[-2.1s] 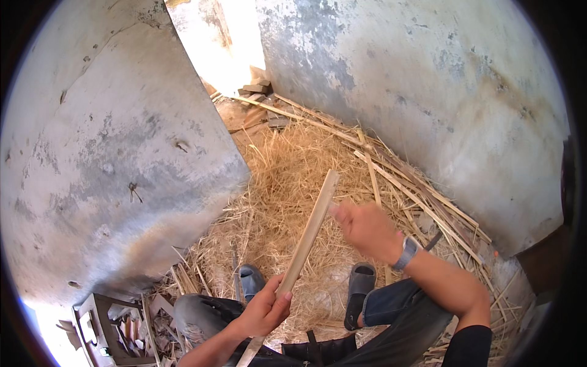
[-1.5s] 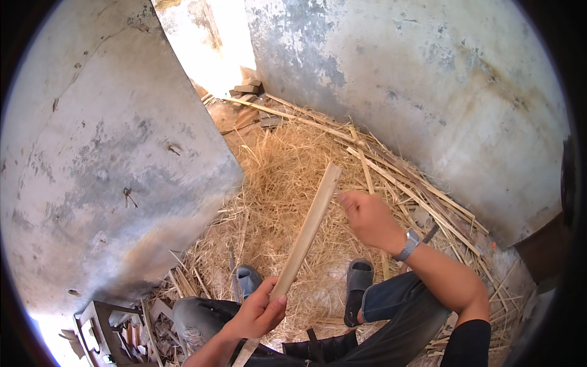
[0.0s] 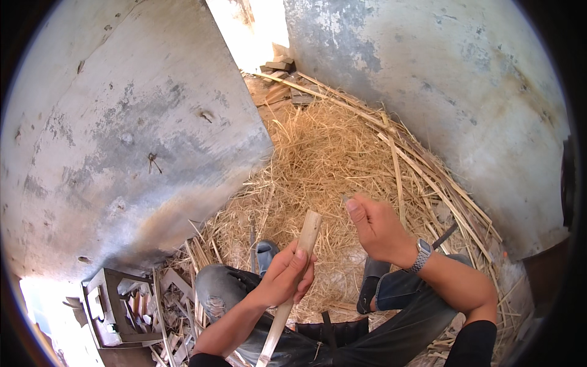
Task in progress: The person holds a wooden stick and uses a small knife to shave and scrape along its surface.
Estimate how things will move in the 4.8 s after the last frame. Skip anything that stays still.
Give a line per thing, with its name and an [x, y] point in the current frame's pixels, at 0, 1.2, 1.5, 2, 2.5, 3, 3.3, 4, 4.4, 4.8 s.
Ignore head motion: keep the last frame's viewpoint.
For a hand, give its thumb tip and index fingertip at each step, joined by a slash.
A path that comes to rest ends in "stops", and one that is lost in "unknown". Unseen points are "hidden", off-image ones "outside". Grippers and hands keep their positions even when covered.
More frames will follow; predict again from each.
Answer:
long flat bamboo stick: [288, 295] [285, 296] [290, 292] [291, 290] [294, 293] [291, 289] [291, 285] [279, 261] [295, 255] [285, 253]
small knife with pink handle: [349, 201] [315, 237] [314, 238] [320, 216] [325, 219] [307, 259] [316, 212] [288, 283] [308, 207] [294, 267]
left hand: [302, 249]/[316, 259] [293, 229]/[307, 251] [297, 225]/[307, 246] [299, 219]/[310, 235] [301, 222]/[312, 238] [296, 213]/[305, 226] [297, 210]/[309, 224] [288, 143]/[297, 159] [312, 116]/[318, 131] [298, 113]/[305, 123]
right hand: [347, 204]/[356, 218] [316, 239]/[333, 241] [314, 239]/[331, 241] [323, 219]/[339, 226] [326, 223]/[343, 230] [308, 263]/[325, 264] [320, 212]/[333, 219] [292, 287]/[306, 282] [310, 209]/[321, 211] [297, 271]/[311, 268]

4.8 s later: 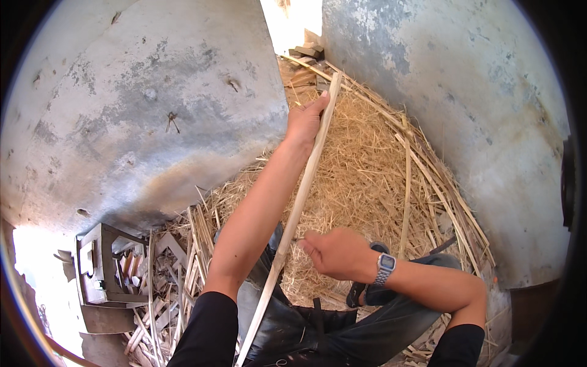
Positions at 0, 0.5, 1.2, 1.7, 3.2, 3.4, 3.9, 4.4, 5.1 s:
long flat bamboo stick: [291, 228] [291, 230] [288, 231] [331, 211] [328, 195] [331, 195] [338, 200] [327, 204] [325, 220]
small knife with pink handle: [299, 241] [296, 249] [331, 205] [368, 174] [408, 152] [378, 177] [343, 211] [356, 176] [451, 134]
left hand: [327, 94]/[332, 106] [329, 99]/[333, 113] [324, 105]/[329, 114] [340, 129]/[342, 131] [336, 199]/[338, 176] [337, 202]/[343, 182] [336, 218]/[339, 219] [327, 220]/[335, 215] [317, 240]/[325, 237]
right hand: [302, 245]/[315, 246] [293, 255]/[306, 252] [307, 213]/[311, 211] [348, 163]/[348, 181] [409, 154]/[395, 154] [378, 178]/[381, 191] [341, 213]/[351, 217] [359, 175]/[368, 186] [446, 133]/[434, 150]

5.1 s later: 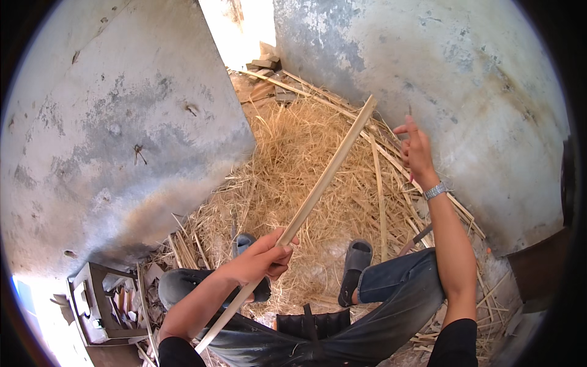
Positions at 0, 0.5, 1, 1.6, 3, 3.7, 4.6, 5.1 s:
long flat bamboo stick: [293, 228] [300, 229] [287, 221] [286, 225] [288, 228] [315, 220] [301, 223] [284, 214]
small knife with pink handle: [411, 121] [331, 165] [346, 187] [309, 190] [365, 149] [379, 129] [342, 161] [289, 212]
left hand: [289, 248]/[297, 245] [311, 235]/[317, 236] [294, 222]/[301, 225] [295, 227]/[295, 235] [294, 239]/[297, 241] [300, 275]/[308, 257] [289, 264]/[288, 257] [281, 249]/[285, 242]
right hand: [405, 121]/[397, 140] [326, 172]/[334, 179] [346, 185]/[340, 187] [315, 200]/[329, 203] [348, 146]/[347, 154] [383, 131]/[382, 144] [350, 165]/[337, 143] [307, 221]/[285, 199]

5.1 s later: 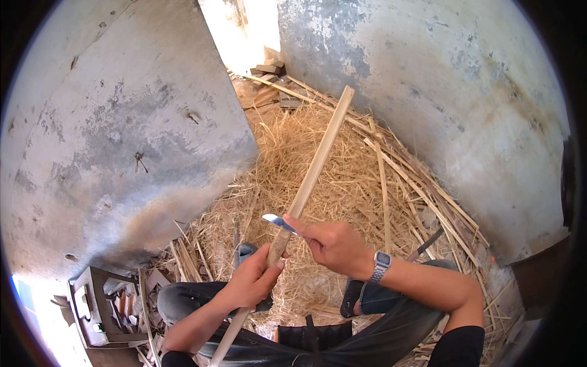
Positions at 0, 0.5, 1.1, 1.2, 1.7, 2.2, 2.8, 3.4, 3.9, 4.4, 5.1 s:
long flat bamboo stick: [286, 229] [292, 235] [289, 228] [283, 222] [290, 231] [276, 227] [287, 235] [291, 237] [281, 237] [277, 267] [304, 343]
small knife with pink handle: [291, 228] [288, 226] [292, 219] [305, 209] [308, 212] [301, 210] [300, 231] [361, 146] [354, 154] [369, 144] [343, 303]
left hand: [283, 265]/[287, 258] [292, 266]/[293, 259] [286, 260]/[291, 249] [281, 256]/[285, 241] [291, 255]/[290, 227] [276, 249]/[278, 225] [283, 259]/[282, 232] [281, 268]/[288, 250] [271, 270]/[279, 253] [247, 322]/[256, 304] outside/[289, 359]
right hand: [309, 238]/[287, 216] [311, 228]/[288, 208] [306, 226]/[288, 200] [311, 218]/[301, 188] [294, 225]/[300, 220] [301, 227]/[313, 228] [298, 236]/[318, 232] [363, 147]/[373, 159] [355, 158]/[368, 167] [372, 149]/[382, 161] [313, 318]/[318, 311]

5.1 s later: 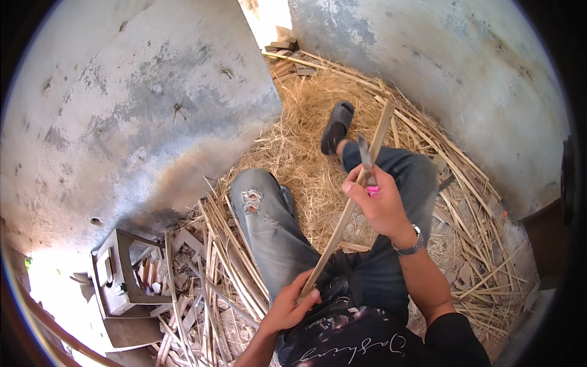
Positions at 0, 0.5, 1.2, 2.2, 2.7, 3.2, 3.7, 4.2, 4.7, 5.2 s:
long flat bamboo stick: [338, 234] [301, 223] [310, 205] [310, 224] [306, 229] [298, 210] [307, 202] [305, 210] [297, 224] [302, 216]
small knife with pink handle: [369, 169] [380, 205] [324, 198] [359, 145] [357, 151] [347, 151] [351, 150] [338, 166] [346, 146] [339, 162]
left hand: [317, 289]/[321, 271] [295, 272]/[299, 269] [310, 216]/[307, 222] [304, 245]/[301, 253] [300, 246]/[298, 254] [297, 217]/[292, 222] [309, 208]/[303, 215] [310, 219]/[301, 213] [292, 245]/[287, 236] [297, 233]/[291, 228]
right hand: [346, 185]/[349, 183] [386, 191]/[374, 211] [323, 201]/[337, 203] [359, 147]/[367, 159] [358, 149]/[361, 160] [350, 147]/[355, 160] [353, 152]/[358, 162] [342, 162]/[348, 176] [349, 146]/[355, 160] [341, 165]/[346, 174]

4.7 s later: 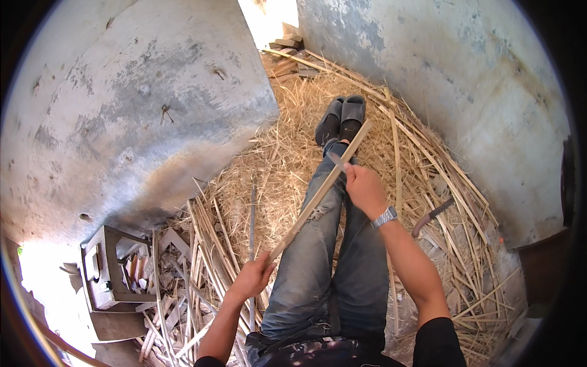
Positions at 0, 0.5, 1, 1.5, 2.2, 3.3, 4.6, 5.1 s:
long flat bamboo stick: [283, 245] [289, 237] [295, 234] [299, 229] [298, 231] [300, 229] [308, 227] [297, 232]
small knife with pink handle: [343, 165] [333, 183] [342, 175] [323, 212] [324, 229] [335, 190] [331, 200] [354, 197]
left hand: [275, 266]/[271, 256] [281, 254]/[276, 249] [289, 250]/[283, 246] [296, 246]/[290, 242] [294, 244]/[290, 241] [295, 234]/[288, 246] [305, 239]/[298, 245] [291, 244]/[284, 247]
right hand: [345, 166]/[351, 180] [334, 188]/[340, 197] [345, 174]/[345, 186] [327, 209]/[334, 229] [317, 240]/[325, 238] [338, 191]/[342, 204] [317, 210]/[326, 210] [355, 198]/[352, 207]

